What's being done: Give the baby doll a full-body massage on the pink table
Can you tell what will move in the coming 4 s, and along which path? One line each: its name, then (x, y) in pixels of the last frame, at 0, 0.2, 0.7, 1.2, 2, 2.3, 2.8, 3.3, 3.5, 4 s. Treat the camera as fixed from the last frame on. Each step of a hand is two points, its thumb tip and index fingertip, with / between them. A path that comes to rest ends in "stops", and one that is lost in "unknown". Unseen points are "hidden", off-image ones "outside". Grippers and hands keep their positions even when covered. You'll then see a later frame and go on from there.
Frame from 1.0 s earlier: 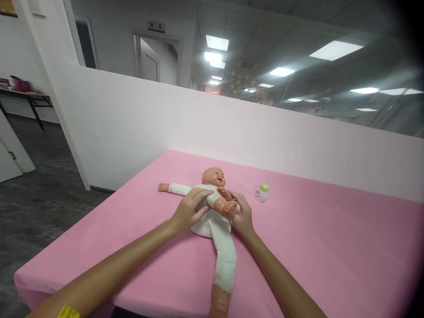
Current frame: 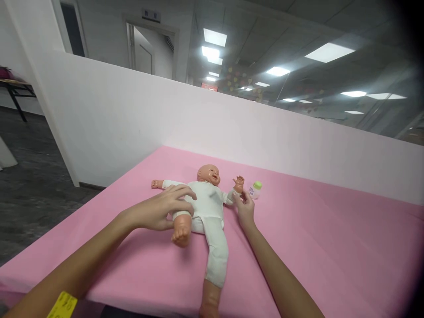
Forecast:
left hand: (176, 217)/(190, 218) (167, 225)/(187, 234) (193, 207)/(206, 198) (194, 199)/(200, 193) (199, 208)/(206, 199) (195, 211)/(200, 199) (178, 240)/(186, 237) (167, 247)/(183, 251) (167, 249)/(183, 254) (175, 205)/(176, 205)
right hand: (235, 193)/(236, 188) (239, 192)/(240, 189) (224, 198)/(228, 190) (221, 199)/(223, 191) (218, 204)/(219, 193) (225, 198)/(227, 189) (245, 192)/(255, 188) (247, 197)/(250, 197) (249, 197)/(249, 196) (241, 192)/(239, 194)

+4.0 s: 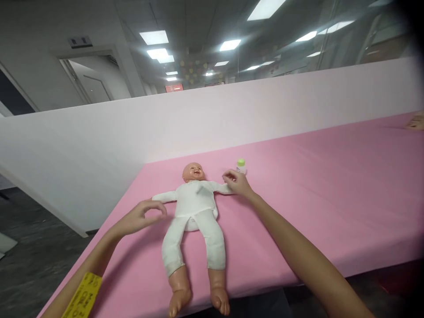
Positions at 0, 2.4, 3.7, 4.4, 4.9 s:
baby doll in white bodysuit: (195, 205) (190, 211) (199, 207) (193, 208) (188, 212)
left hand: (164, 218)/(167, 217) (167, 191)/(166, 188) (160, 191)/(158, 192) (159, 192)/(157, 193) (179, 198)/(175, 190)
right hand: (224, 178)/(224, 180) (199, 206)/(196, 192) unknown

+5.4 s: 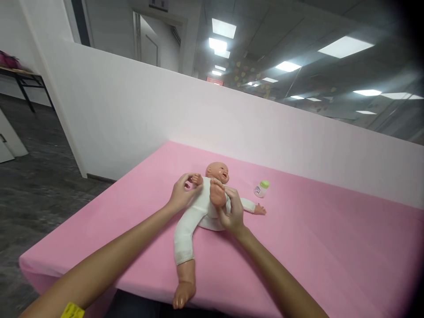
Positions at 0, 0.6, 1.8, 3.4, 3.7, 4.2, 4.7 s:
left hand: (201, 186)/(199, 178) (178, 174)/(175, 176) (199, 185)/(198, 179) (201, 194)/(205, 184) (195, 182)/(192, 175) (179, 177)/(176, 177) (199, 192)/(201, 184)
right hand: (218, 204)/(221, 191) (234, 266)/(227, 264) (217, 208)/(215, 194) (214, 199)/(212, 185) (224, 213)/(228, 198) (231, 266)/(224, 263) (222, 227)/(218, 214)

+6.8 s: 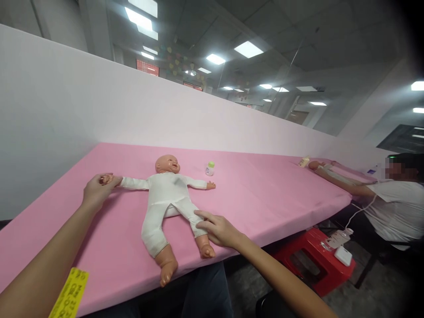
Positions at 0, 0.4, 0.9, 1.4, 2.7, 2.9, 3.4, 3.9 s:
left hand: (121, 177)/(113, 177) (117, 182)/(114, 183) (123, 185)/(110, 190) (121, 186)/(112, 192) (152, 190)/(144, 203) (153, 190)/(143, 203) (156, 191)/(146, 202) (157, 191)/(150, 199)
right hand: (207, 229)/(196, 227) (211, 221)/(197, 213) (196, 173)/(192, 170) (189, 181)/(185, 181) (185, 183)/(192, 191) (187, 179)/(189, 186) (180, 180)/(180, 180) (172, 167)/(170, 171)

